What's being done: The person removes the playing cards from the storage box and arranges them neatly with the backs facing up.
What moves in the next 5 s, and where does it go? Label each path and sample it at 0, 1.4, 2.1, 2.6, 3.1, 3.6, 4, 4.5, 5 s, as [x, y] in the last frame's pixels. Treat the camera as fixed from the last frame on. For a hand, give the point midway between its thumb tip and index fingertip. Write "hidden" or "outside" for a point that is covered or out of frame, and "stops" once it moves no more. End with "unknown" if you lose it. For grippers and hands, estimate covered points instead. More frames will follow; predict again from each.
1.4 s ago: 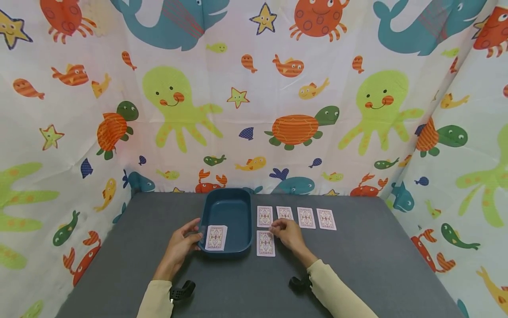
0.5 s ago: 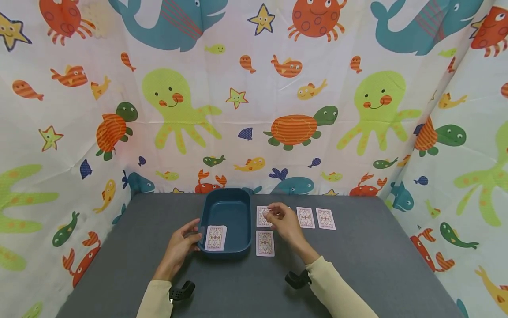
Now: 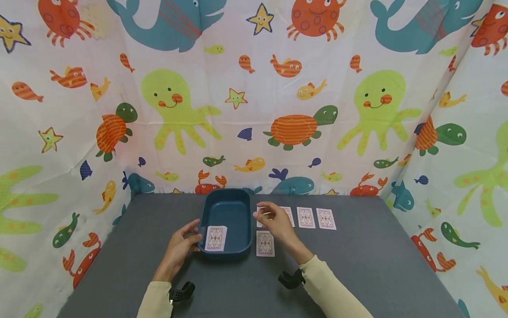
red-patterned playing card: [215, 238] [215, 238] [215, 238] [215, 238] [215, 238] [216, 238] [215, 236] [217, 230] [218, 224]
right hand: [258, 210] [226, 214] [220, 219] [220, 222] [221, 228] [222, 231] [222, 228] [224, 218] [225, 212]

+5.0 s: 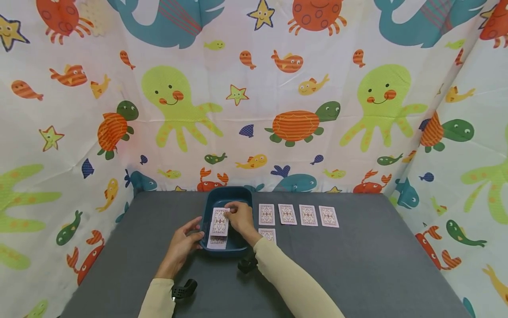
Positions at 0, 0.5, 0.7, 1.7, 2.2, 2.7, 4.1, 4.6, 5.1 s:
red-patterned playing card: [220, 222] [219, 218] [222, 218] [245, 225] [262, 230] [279, 234] [291, 243] stops
right hand: [227, 210] [228, 205] [230, 204] [252, 210] [269, 216] [284, 220] [295, 230] stops

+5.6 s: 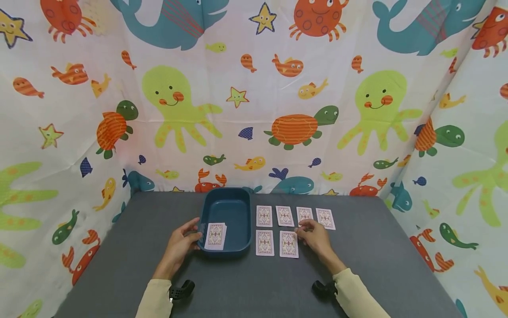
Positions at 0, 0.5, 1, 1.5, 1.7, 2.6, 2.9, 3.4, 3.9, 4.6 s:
right hand: [299, 226] [292, 216] [282, 208] [269, 203] [263, 203] [237, 209] [231, 210] [225, 211] [221, 214] [218, 217]

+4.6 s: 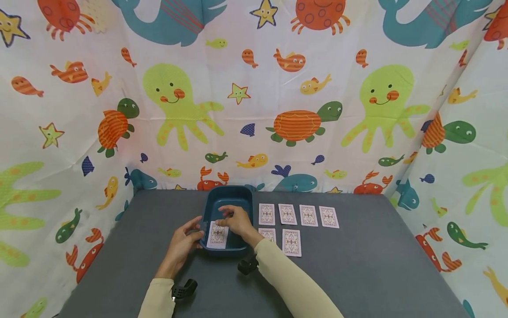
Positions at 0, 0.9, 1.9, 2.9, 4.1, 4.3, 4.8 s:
red-patterned playing card: [217, 234] [217, 234] [218, 233] [218, 227] [222, 210] [225, 212] [240, 217]
right hand: [220, 215] [222, 223] [225, 226] [226, 215] [233, 199] [236, 200] [251, 204]

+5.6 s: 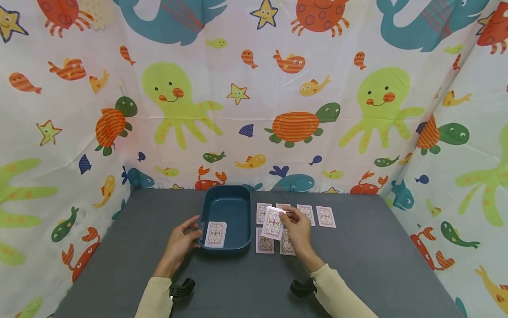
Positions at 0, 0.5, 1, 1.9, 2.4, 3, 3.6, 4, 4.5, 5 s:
red-patterned playing card: [274, 223] [290, 226] [304, 232] [311, 238] stops
right hand: [282, 209] [298, 213] [308, 218] [316, 225] [316, 229] [316, 228] [317, 227] [315, 221] [307, 216] [294, 213]

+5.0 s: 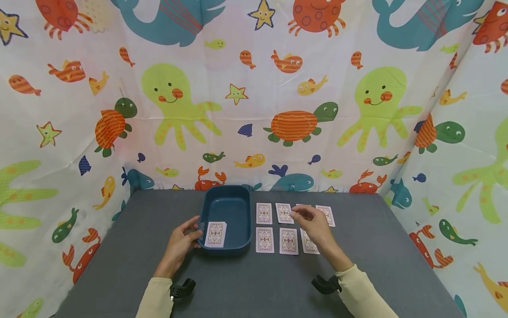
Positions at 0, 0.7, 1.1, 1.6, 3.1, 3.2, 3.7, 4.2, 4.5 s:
right hand: [293, 212] [270, 211] [255, 211] [243, 211] [224, 208] [223, 209] [220, 210] [218, 213] [218, 215]

